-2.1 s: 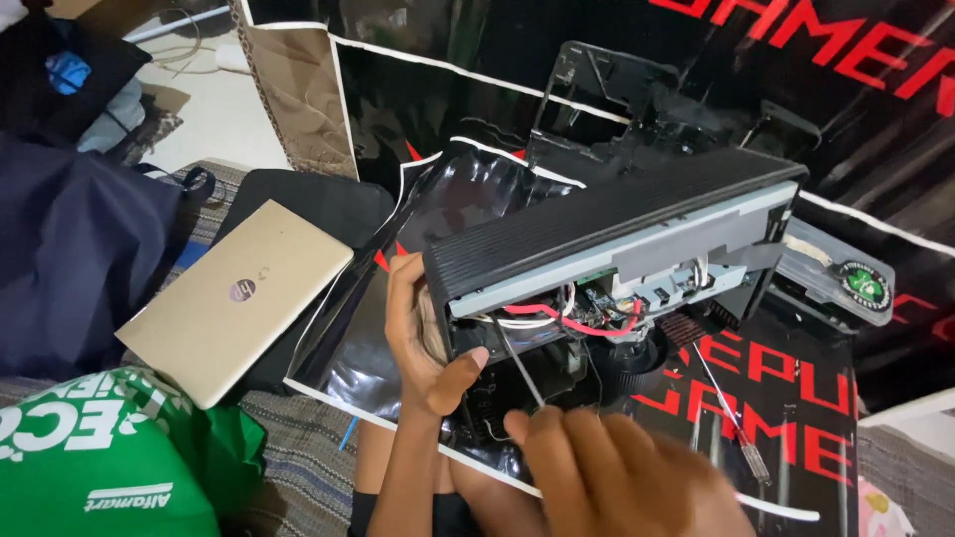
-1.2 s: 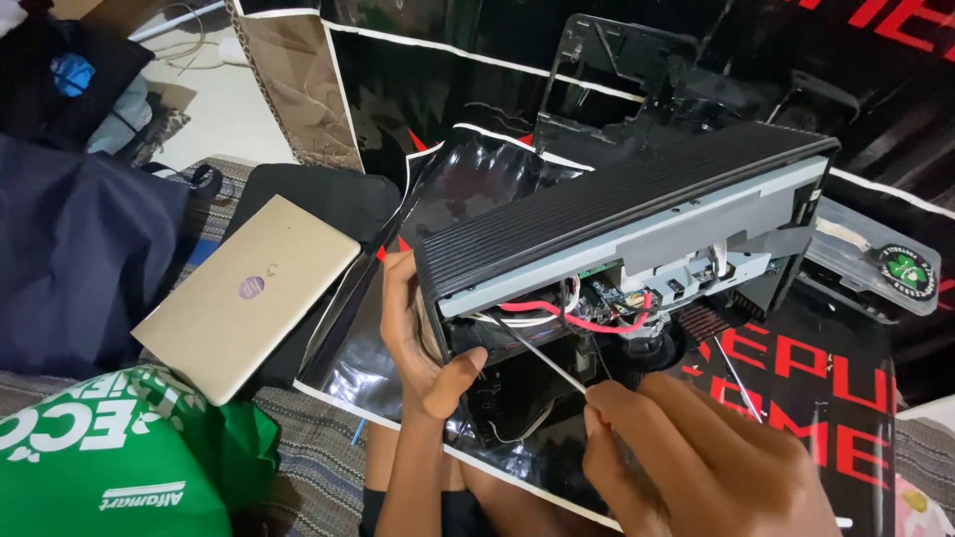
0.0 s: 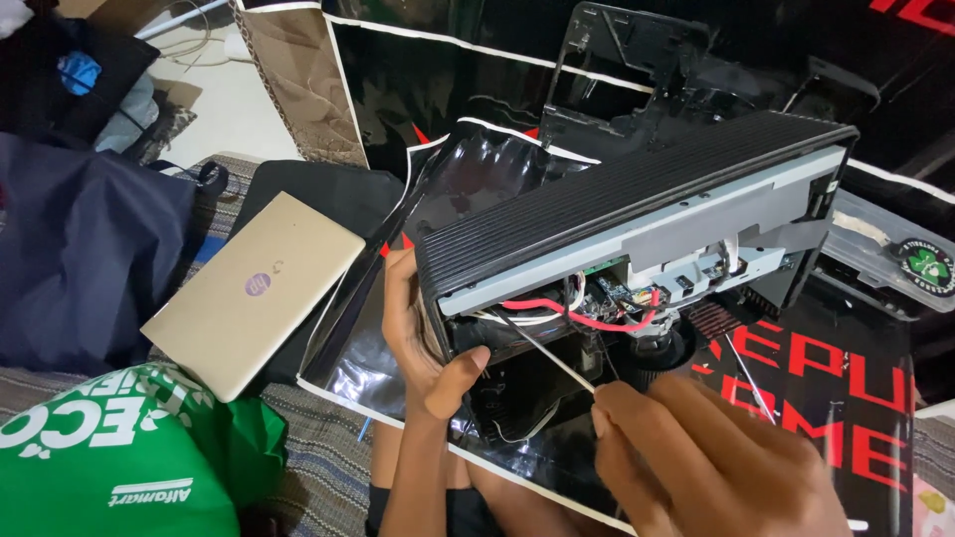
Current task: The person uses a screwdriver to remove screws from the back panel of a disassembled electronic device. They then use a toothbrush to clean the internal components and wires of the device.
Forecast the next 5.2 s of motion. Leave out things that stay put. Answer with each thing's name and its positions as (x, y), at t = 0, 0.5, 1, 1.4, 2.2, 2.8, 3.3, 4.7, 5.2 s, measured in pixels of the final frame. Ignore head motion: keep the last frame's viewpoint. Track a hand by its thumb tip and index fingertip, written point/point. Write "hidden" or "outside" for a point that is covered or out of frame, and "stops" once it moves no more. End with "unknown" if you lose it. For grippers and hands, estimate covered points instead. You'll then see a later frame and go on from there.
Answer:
red-handled screwdriver: (591, 389) (551, 414) (574, 431) (592, 427) (563, 438) (559, 437) (554, 455) (560, 462) (599, 462)
left hand: (481, 346)/(445, 253) (483, 350)/(446, 257) (482, 346)/(442, 252) (483, 349)/(443, 257) (481, 353)/(445, 258) (482, 346)/(443, 257) (488, 351)/(451, 259) (496, 354)/(453, 259) (495, 361)/(454, 263)
right hand: (613, 387)/(611, 405) (495, 458)/(561, 437) (583, 439)/(608, 467) (595, 438)/(629, 426) (518, 455)/(590, 479) (509, 454)/(579, 469) (502, 477)/(580, 508) (589, 464)/(589, 521) (582, 493)/(560, 487)

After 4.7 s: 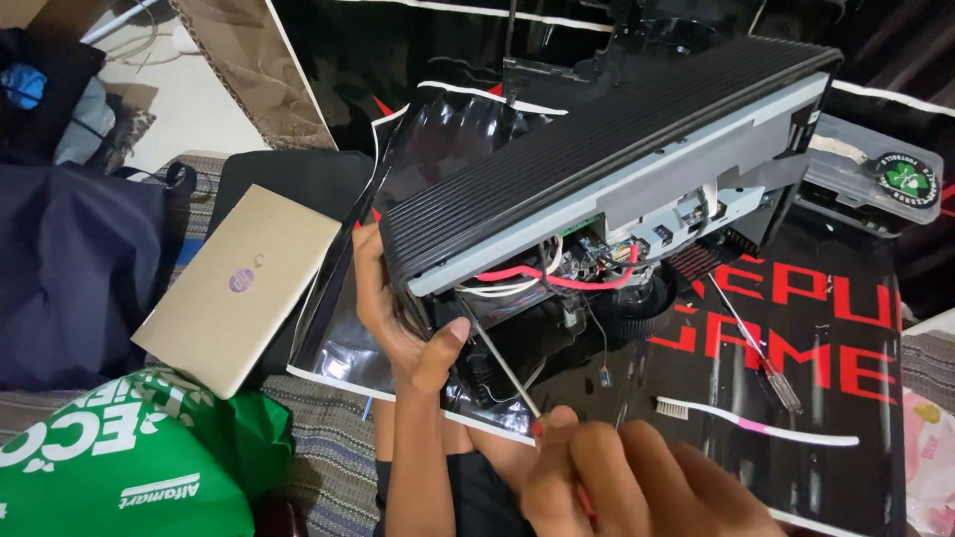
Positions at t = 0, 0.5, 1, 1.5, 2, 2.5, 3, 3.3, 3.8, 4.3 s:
black opened electronic device: (594, 231) (598, 237) (596, 236) (602, 237) (602, 237) (614, 247) (599, 225) (583, 216) (591, 221) (624, 231)
red-handled screwdriver: (534, 413) (572, 409) (558, 406) (546, 413) (559, 375) (526, 382) hidden hidden hidden hidden
left hand: (463, 316)/(413, 226) (463, 323)/(415, 230) (463, 325)/(416, 228) (464, 317)/(392, 217) (461, 307)/(402, 213) (465, 315)/(411, 222) (436, 259)/(401, 163) (440, 208)/(408, 99) (447, 209)/(443, 118) (446, 214)/(452, 110)
right hand: (563, 412)/(566, 466) (555, 440)/(537, 438) (547, 432)/(501, 422) (560, 449)/(583, 450) (509, 456)/(550, 425) (577, 433)/(567, 428) outside/(948, 504) (938, 372)/(913, 359) (806, 190)/(868, 148) (754, 191)/(832, 147)

